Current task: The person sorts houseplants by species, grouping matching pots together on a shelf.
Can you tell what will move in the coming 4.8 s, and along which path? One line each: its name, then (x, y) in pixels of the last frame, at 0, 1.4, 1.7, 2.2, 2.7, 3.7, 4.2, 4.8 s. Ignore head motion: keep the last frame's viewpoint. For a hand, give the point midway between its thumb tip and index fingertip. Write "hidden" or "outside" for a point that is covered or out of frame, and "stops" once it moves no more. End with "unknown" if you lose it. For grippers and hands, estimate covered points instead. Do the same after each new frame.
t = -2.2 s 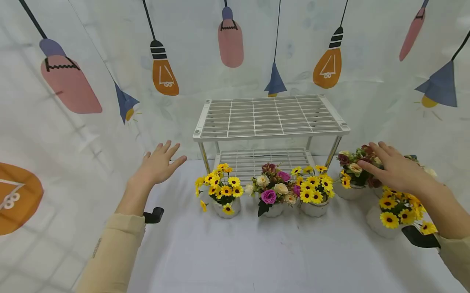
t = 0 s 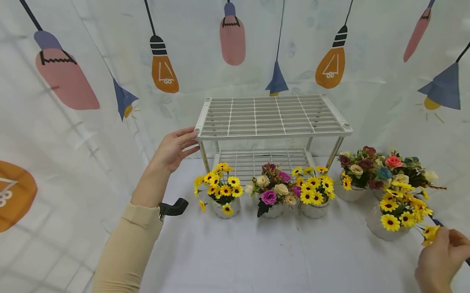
white pot of yellow sunflowers: (397, 213) (397, 212) (398, 213) (401, 204) (396, 185) (352, 117) (300, 95) (256, 85)
right hand: (451, 232) (394, 220) (394, 220) (397, 209) (390, 190) (343, 127) (292, 106) (243, 96)

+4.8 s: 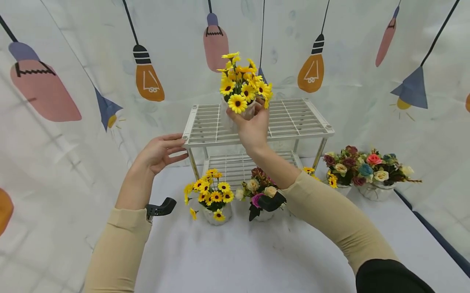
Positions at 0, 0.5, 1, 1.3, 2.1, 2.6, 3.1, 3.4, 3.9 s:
white pot of yellow sunflowers: (242, 90) (221, 91) (217, 89) stops
right hand: (230, 101) (209, 97) (213, 96) (213, 98) (239, 121) (290, 144) (326, 177) (338, 189) (348, 190)

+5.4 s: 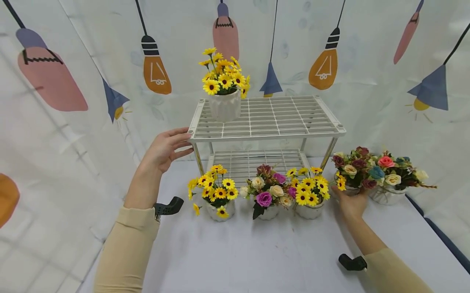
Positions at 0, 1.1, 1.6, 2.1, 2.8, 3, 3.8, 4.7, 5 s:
white pot of burgundy, cream and teal roses: (354, 173) (358, 173) (375, 166) (397, 147) (396, 106) (386, 97) (308, 79) (264, 79) (264, 80)
right hand: (346, 182) (351, 182) (366, 170) (381, 155) (376, 122) (365, 114) (297, 88) (258, 89) (256, 91)

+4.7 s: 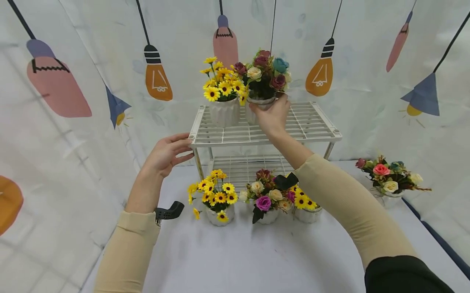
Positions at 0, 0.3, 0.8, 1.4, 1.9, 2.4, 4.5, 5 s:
twine-tied white pot with coral rose and mixed flowers: (390, 180) (390, 180) (390, 180) (390, 180) (390, 180) (390, 180) hidden (386, 160)
right hand: (257, 95) (255, 97) (281, 108) (344, 149) (372, 188) (383, 198) unknown

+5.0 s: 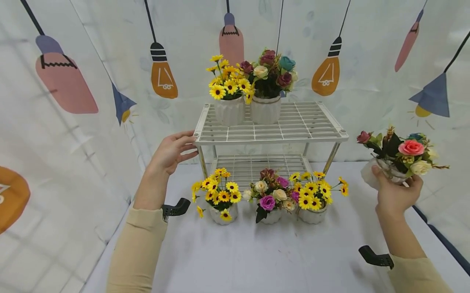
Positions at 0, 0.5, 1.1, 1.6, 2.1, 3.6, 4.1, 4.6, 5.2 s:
twine-tied white pot with coral rose and mixed flowers: (396, 160) (385, 134) (369, 97) (334, 91) (321, 90) (314, 89) stops

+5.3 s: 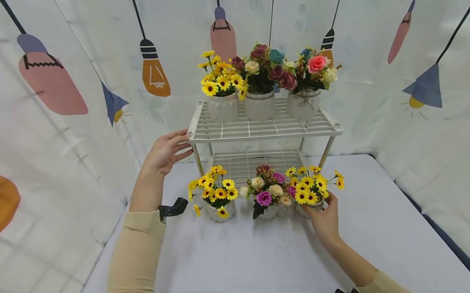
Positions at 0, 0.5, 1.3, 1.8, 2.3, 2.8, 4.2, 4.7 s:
white pot of yellow sunflowers: (310, 192) (309, 192) (311, 195) (307, 177) (301, 164) (296, 160) stops
right hand: (310, 198) (308, 198) (308, 201) (304, 183) (295, 173) (292, 168) (272, 208) (262, 207)

